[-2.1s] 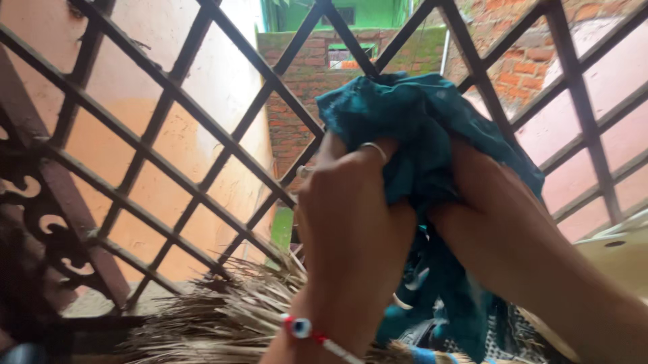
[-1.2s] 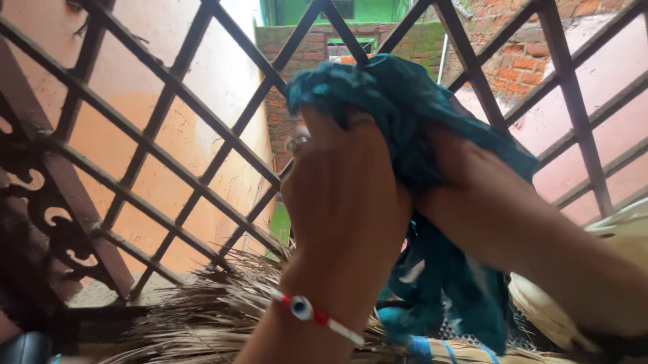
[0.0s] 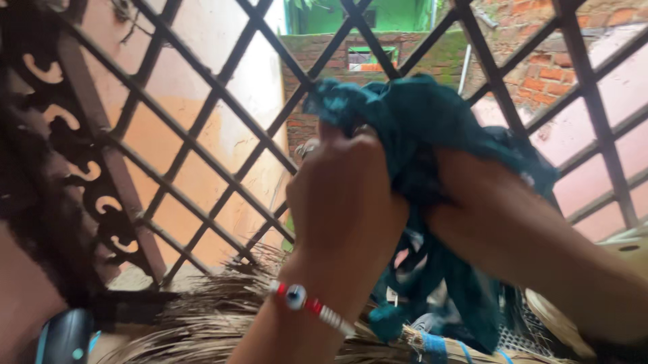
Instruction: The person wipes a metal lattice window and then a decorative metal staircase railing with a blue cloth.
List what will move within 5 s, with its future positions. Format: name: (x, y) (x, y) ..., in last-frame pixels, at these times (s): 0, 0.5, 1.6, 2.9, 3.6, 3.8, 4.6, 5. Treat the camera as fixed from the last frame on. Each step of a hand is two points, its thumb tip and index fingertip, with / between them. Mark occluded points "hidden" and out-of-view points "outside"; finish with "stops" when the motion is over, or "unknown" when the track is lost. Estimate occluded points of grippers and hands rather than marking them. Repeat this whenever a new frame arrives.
teal blue cloth: (423, 152) (335, 124) (326, 75) (626, 134) (376, 12) outside (519, 57) outside
left hand: (386, 201)/(368, 164) (285, 15)/(277, 19) (318, 111)/(271, 4) (591, 169)/(604, 117) unknown
right hand: (432, 203)/(420, 159) (301, 32)/(308, 32) (350, 96)/(315, 42) (599, 146)/(635, 121) unknown

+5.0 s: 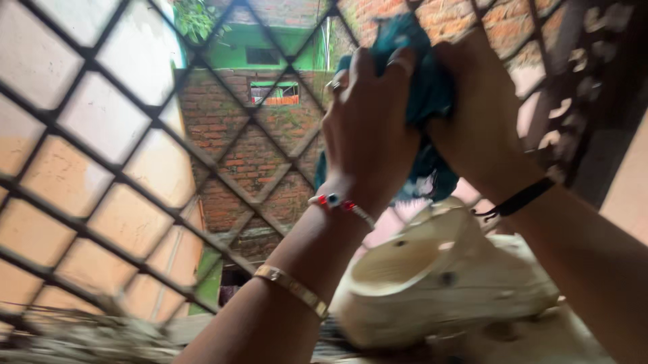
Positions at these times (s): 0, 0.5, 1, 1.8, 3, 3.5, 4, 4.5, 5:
teal blue cloth: (420, 91) (482, 106) (513, 81) (599, 60) (558, 147) (541, 174) (500, 203) (507, 226) (476, 207)
left hand: (406, 121)/(410, 46) (477, 128)/(470, 64) (508, 114)/(509, 46) (592, 101)/(631, 39) (544, 164)/(568, 141) (520, 186)/(546, 174) (495, 208)/(527, 194) (489, 243)/(519, 225) (505, 203)/(523, 188)
right hand: (432, 103)/(438, 53) (496, 118)/(499, 72) (530, 83)/(538, 69) (578, 65)/(607, 43) (545, 155)/(554, 139) (537, 177)/(541, 167) (489, 211)/(498, 192) (496, 230)/(501, 219) (478, 189)/(475, 178)

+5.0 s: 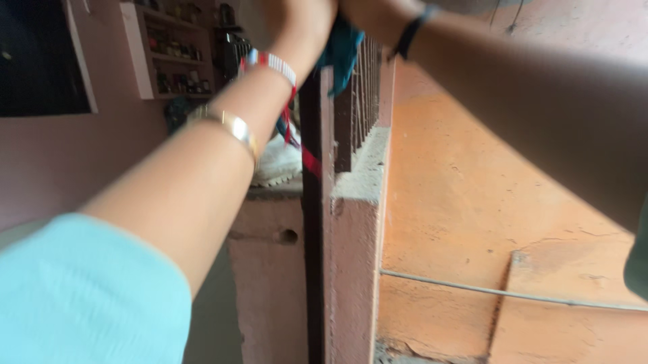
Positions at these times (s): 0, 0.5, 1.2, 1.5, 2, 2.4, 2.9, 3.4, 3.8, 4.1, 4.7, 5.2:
teal blue cloth: (341, 51) (332, 29) (370, 291) (395, 347) outside outside outside outside outside outside outside outside
left hand: (313, 30)/outside (312, 6)/outside (366, 312)/(355, 257) outside/(408, 357) outside outside outside outside outside outside outside outside

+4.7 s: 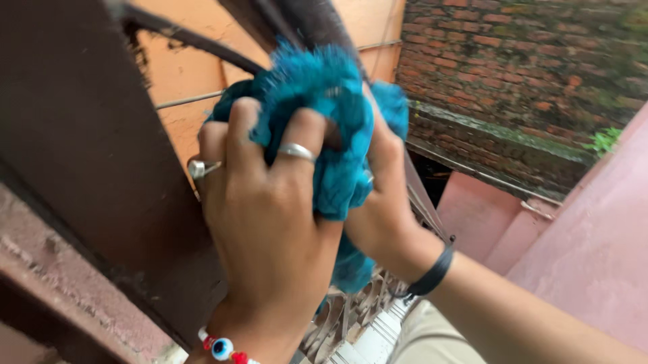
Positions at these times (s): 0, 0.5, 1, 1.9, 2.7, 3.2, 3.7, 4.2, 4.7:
teal blue cloth: (324, 121) (481, 98) (618, 103) (608, 129) (620, 147) (607, 176) (543, 216) (525, 254) (545, 204)
left hand: (348, 156)/(322, 124) (476, 126)/(463, 121) (603, 94)/(621, 85) (597, 130)/outside (599, 156)/(631, 109) (594, 202)/(613, 161) (560, 244)/(541, 219) (545, 288)/(514, 252) (555, 237)/(548, 210)
right hand: (320, 154)/(320, 133) (488, 145)/(503, 79) (630, 93)/outside (602, 128)/(637, 79) (624, 138)/outside (597, 193)/(622, 154) (541, 251)/(520, 204) (531, 277)/(515, 235) (544, 227)/(544, 178)

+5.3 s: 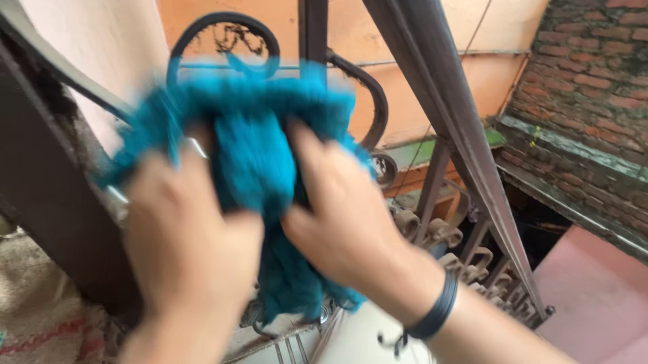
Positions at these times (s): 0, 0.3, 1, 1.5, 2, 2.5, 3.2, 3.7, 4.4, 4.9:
teal blue cloth: (258, 157) (252, 104) (300, 187) (148, 227) (238, 214) (273, 225) (275, 205) (230, 177) (254, 188) (250, 189)
left hand: (250, 189)/(213, 128) (224, 149)/(204, 74) (209, 152)/(171, 184) (16, 78)/(57, 113) (173, 73)/(210, 85) (184, 123)/(184, 92) (233, 220)/(222, 191) (239, 177)/(234, 155) (252, 225)/(250, 182) (203, 183)/(218, 134)
right hand: (299, 203)/(292, 111) (292, 137)/(278, 41) (338, 64)/(319, 89) (295, 134)/(278, 124) (247, 105)/(218, 108) (223, 17)/(231, 6) (311, 113)/(281, 53) (271, 210)/(285, 150) (291, 226)/(274, 176) (291, 181)/(277, 135)

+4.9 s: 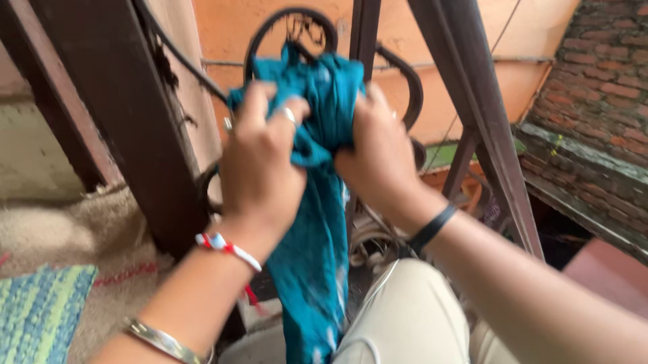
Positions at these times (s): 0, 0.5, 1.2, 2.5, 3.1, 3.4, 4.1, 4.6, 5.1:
teal blue cloth: (316, 152) (292, 188) (312, 177) (320, 140) (332, 132) (325, 163) (318, 161) (322, 157) (335, 147)
left hand: (280, 144)/(300, 100) (272, 106)/(296, 96) (281, 148)/(300, 126) (297, 184)/(303, 135) (301, 122)/(314, 93) (318, 145)/(319, 129) (298, 173)/(308, 141) (302, 162)/(308, 123) (319, 144)/(324, 117)
right hand: (347, 148)/(340, 108) (335, 172)/(328, 137) (350, 127)/(335, 102) (349, 154)/(335, 125) (367, 121)/(360, 92) (361, 194)/(345, 170) (341, 173)/(338, 129) (334, 185)/(326, 134) (346, 151)/(353, 104)

